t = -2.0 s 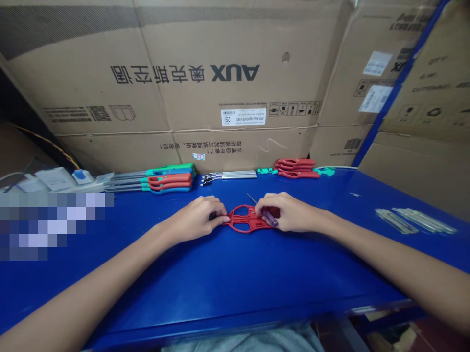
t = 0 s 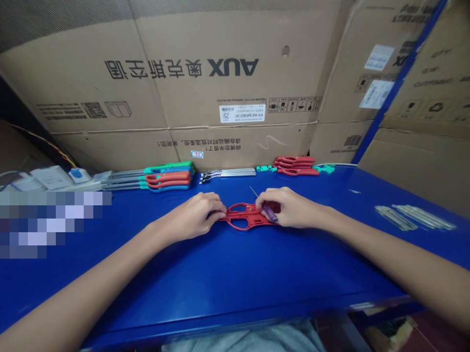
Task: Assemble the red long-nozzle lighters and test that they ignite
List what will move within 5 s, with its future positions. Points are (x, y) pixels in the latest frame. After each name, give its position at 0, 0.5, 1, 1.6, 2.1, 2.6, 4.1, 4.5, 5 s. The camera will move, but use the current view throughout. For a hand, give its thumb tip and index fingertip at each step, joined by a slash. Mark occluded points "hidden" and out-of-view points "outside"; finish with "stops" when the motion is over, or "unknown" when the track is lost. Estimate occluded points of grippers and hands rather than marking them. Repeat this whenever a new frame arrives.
small purple-handled screwdriver: (265, 208) (264, 209) (268, 196) (283, 190) hidden hidden hidden (285, 196) (285, 196)
left hand: (224, 213)/(227, 217) (224, 213)/(227, 217) (224, 215)/(227, 219) (229, 215)/(230, 216) (233, 214)/(232, 218) (231, 213)/(230, 215) (231, 213)/(229, 216) (220, 204)/(222, 205) (222, 205)/(225, 206)
right hand: (274, 213)/(257, 213) (274, 214)/(257, 212) (274, 204)/(261, 200) (279, 195)/(278, 192) (267, 215)/(269, 219) (266, 215)/(270, 218) (266, 215)/(268, 218) (280, 186)/(278, 187) (324, 169)/(327, 167)

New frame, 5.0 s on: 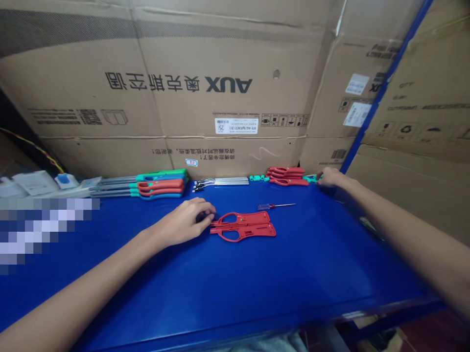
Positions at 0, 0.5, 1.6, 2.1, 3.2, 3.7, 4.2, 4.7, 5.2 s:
left hand: (214, 215)/(217, 216) (213, 215)/(217, 215) (230, 228)/(230, 228) (226, 227)/(229, 231) (225, 227)/(227, 231) (229, 239)/(231, 231) stops
right hand: (313, 180)/(315, 178) (315, 172)/(319, 168) (246, 226)/(241, 227) (246, 229)/(243, 232) (247, 231)/(243, 235) (251, 231)/(240, 235) (251, 232)/(239, 236) (251, 233)/(237, 236) (250, 201)/(243, 199)

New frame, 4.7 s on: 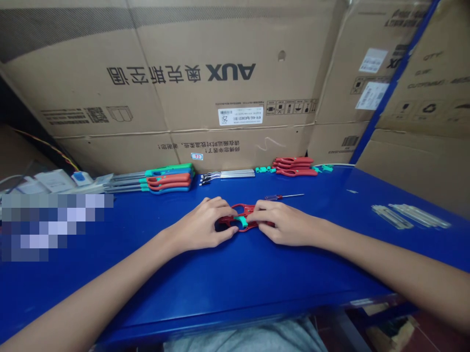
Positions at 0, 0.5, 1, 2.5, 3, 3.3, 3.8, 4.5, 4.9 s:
metal nozzle tube with wired igniter: hidden hidden (226, 175) (201, 191) (201, 200) (200, 205) (201, 217) (198, 222) (199, 223)
left hand: (238, 229)/(239, 221) (236, 229)/(238, 220) (235, 226)/(237, 218) (221, 194)/(224, 187) (223, 201)/(226, 198) (223, 204)/(226, 202) (224, 211)/(228, 212) (220, 217)/(224, 218) (219, 219)/(224, 220)
right hand: (259, 223)/(245, 226) (257, 192)/(250, 190) (239, 180)/(238, 173) (259, 187)/(251, 183) (265, 213)/(251, 197) (262, 207)/(257, 208) (267, 217)/(258, 218) (264, 221)/(254, 223) (264, 223)/(254, 226)

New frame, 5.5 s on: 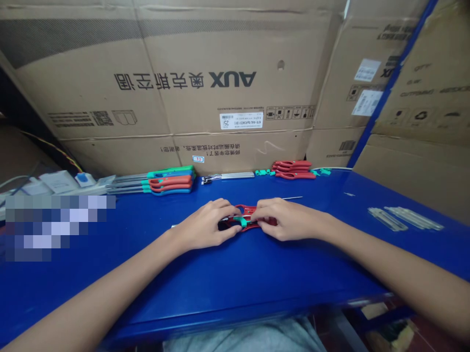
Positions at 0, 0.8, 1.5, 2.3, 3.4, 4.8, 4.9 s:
green plastic trigger: (242, 222) (240, 221) (241, 220) (241, 220) (243, 222) (250, 229) (250, 229)
left hand: (240, 228)/(243, 219) (240, 229)/(244, 217) (242, 225)/(244, 219) (242, 224)/(246, 219) (241, 231)/(244, 229) stops

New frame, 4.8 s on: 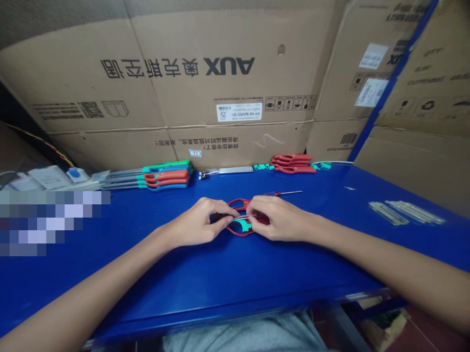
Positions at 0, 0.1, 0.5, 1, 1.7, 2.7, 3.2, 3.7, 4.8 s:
metal nozzle tube with wired igniter: (191, 229) (191, 229) (187, 241) (193, 226) (196, 229) (195, 223) stops
left hand: (233, 219)/(242, 221) (232, 219)/(242, 222) (227, 226)/(233, 222) (228, 226)/(230, 221) (222, 227)/(226, 216) (221, 222)/(220, 219) (220, 219)/(224, 216) stops

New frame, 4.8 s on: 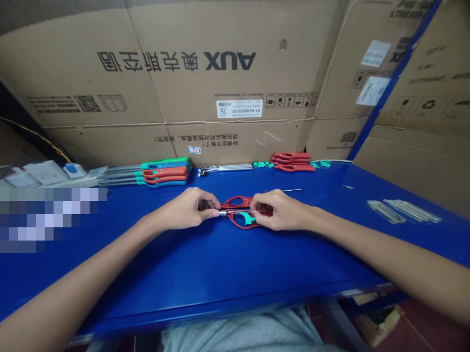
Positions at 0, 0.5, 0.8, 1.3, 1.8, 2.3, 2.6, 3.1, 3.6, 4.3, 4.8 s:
red lighter shell half: (256, 219) (256, 220) (255, 220) (252, 226) (253, 225) (254, 228) (256, 230) (255, 238) (258, 236) (241, 223) (252, 210)
small purple-handled screwdriver: (280, 191) (280, 191) (280, 191) (280, 191) (280, 191) (280, 191) (280, 191) (280, 191) (280, 191) (269, 163) (273, 168)
metal nozzle tube with wired igniter: (194, 217) (194, 218) (194, 218) (192, 227) (192, 227) (192, 230) (193, 235) (188, 248) (187, 249) (178, 223) (191, 207)
left hand: (222, 213)/(221, 214) (225, 214)/(223, 216) (224, 214)/(226, 216) (228, 219)/(232, 225) (227, 220)/(233, 224) (232, 223)/(235, 230) (235, 226)/(237, 230) (231, 233)/(235, 241) (229, 235)/(229, 243) (213, 219)/(216, 225) (231, 206)/(232, 212)
right hand: (254, 215)/(252, 217) (255, 215)/(253, 218) (255, 215)/(252, 218) (251, 218)/(249, 223) (252, 219)/(246, 221) (252, 225)/(254, 225) (254, 226)/(255, 228) (252, 230)/(247, 234) (287, 198)/(282, 196) (269, 172)/(267, 168) (273, 177)/(279, 174)

